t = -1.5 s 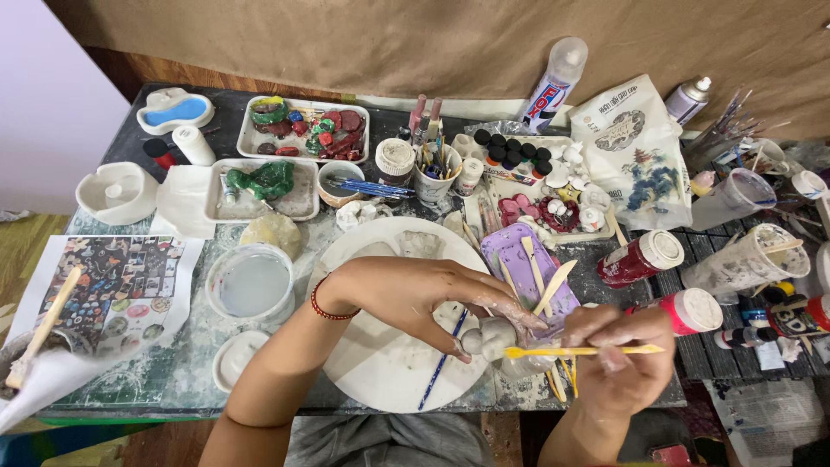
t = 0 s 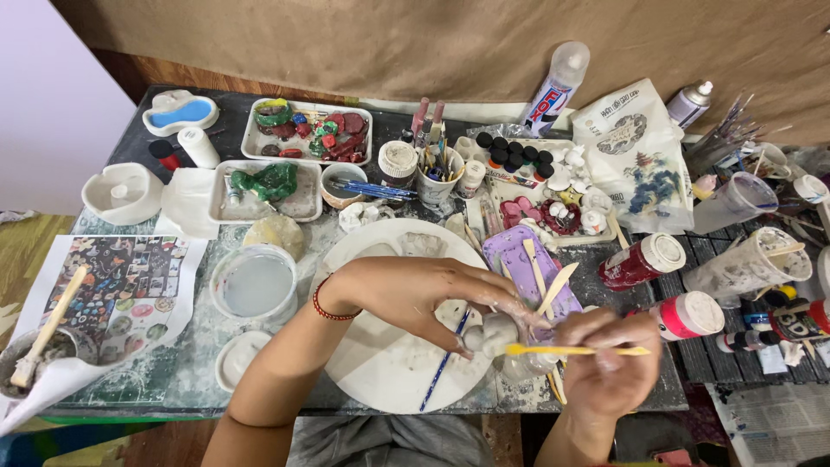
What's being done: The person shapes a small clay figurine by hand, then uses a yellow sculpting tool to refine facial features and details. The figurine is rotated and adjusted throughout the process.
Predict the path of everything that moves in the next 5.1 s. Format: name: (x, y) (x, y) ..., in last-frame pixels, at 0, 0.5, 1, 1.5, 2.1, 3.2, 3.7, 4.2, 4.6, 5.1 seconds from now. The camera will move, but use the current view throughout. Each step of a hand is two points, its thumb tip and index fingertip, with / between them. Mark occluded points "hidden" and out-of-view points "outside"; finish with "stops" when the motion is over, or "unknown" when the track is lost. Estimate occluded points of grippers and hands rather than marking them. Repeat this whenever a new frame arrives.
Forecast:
small gray clay figurine: (493, 335) (495, 252) (511, 253) (517, 263) (518, 264) (528, 310) (530, 328) (527, 333) stops
yellow sculpting tool: (576, 349) (454, 323) (443, 347) stops
small clear spray bottle: (523, 363) (523, 363) (531, 365) (592, 391) (621, 385) (550, 361) stops
left hand: (458, 363)/(541, 323) (475, 278)/(518, 219) (485, 273)/(528, 228) (491, 285)/(537, 237) (488, 276)/(535, 239) (505, 340)/(558, 273) (504, 361)/(569, 284) (503, 370)/(575, 282) stops
right hand: (609, 345)/(608, 340) (476, 353)/(477, 330) (512, 368)/(558, 350) (597, 403)/(637, 320) (586, 362)/(654, 375) (560, 385)/(585, 347) (527, 398)/(534, 337) (524, 407)/(538, 341) (533, 420)/(535, 339) (537, 412)/(543, 326)

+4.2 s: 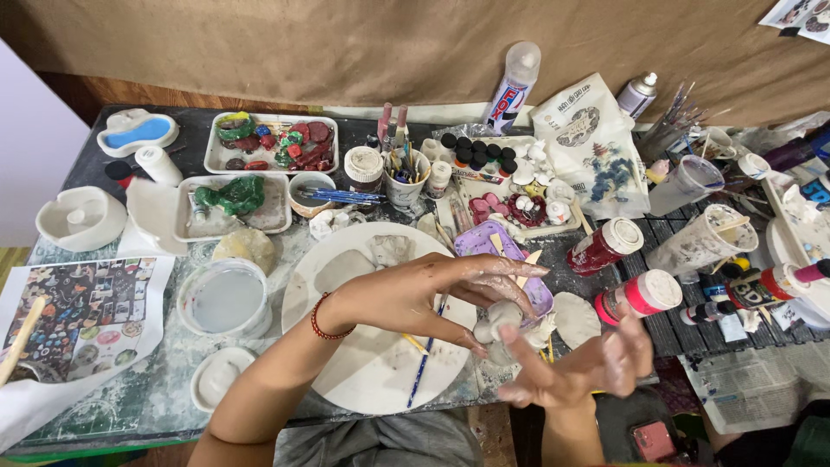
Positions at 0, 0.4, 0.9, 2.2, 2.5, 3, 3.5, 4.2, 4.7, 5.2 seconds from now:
left hand: (479, 359)/(539, 267) (476, 361)/(535, 267) (480, 360)/(538, 267) (482, 341)/(539, 278) (488, 339)/(539, 254) (484, 342)/(534, 256) (492, 351)/(539, 251) (490, 355)/(541, 255) (486, 360)/(539, 257) (491, 372)/(544, 264)
right hand: (503, 393)/(512, 328) (512, 405)/(509, 327) (516, 397)/(517, 314) (533, 399)/(526, 320) (527, 401)/(524, 317) (529, 397)/(526, 310) (525, 413)/(519, 321) (510, 405)/(501, 322) (512, 408)/(509, 322) (532, 393)/(529, 313)

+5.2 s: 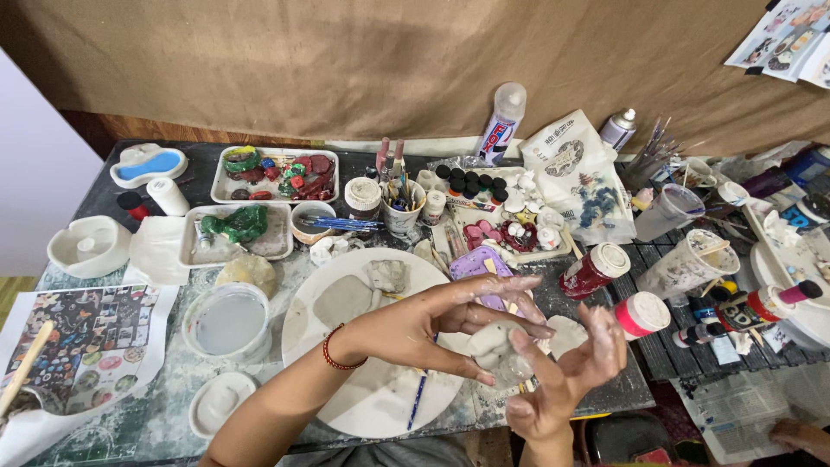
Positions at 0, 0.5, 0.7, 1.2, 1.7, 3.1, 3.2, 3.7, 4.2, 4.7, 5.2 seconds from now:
small gray clay figurine: (495, 342) (494, 316) (490, 323) (501, 330) (496, 329) (487, 301) (489, 297) (497, 325) (500, 317) (503, 309) (493, 301)
small clear spray bottle: (512, 368) (512, 368) (512, 368) hidden hidden hidden hidden hidden hidden (515, 378) (527, 391)
left hand: (483, 388)/(530, 285) (484, 365)/(521, 258) (483, 373)/(515, 270) (488, 365)/(518, 307) (486, 356)/(511, 308) (478, 333)/(505, 267) (476, 333)/(499, 251) (490, 352)/(504, 307) (494, 336)/(509, 302) (500, 332)/(513, 279) (491, 326)/(513, 274)
right hand: (522, 408)/(519, 333) (541, 374)/(554, 316) (540, 363)/(538, 305) (494, 345)/(503, 312) (482, 340)/(498, 305) (474, 311)/(482, 283) (473, 305)/(481, 284) (483, 321)/(506, 297) (486, 331)/(523, 304) (495, 379)/(543, 350) (536, 381)/(581, 338)

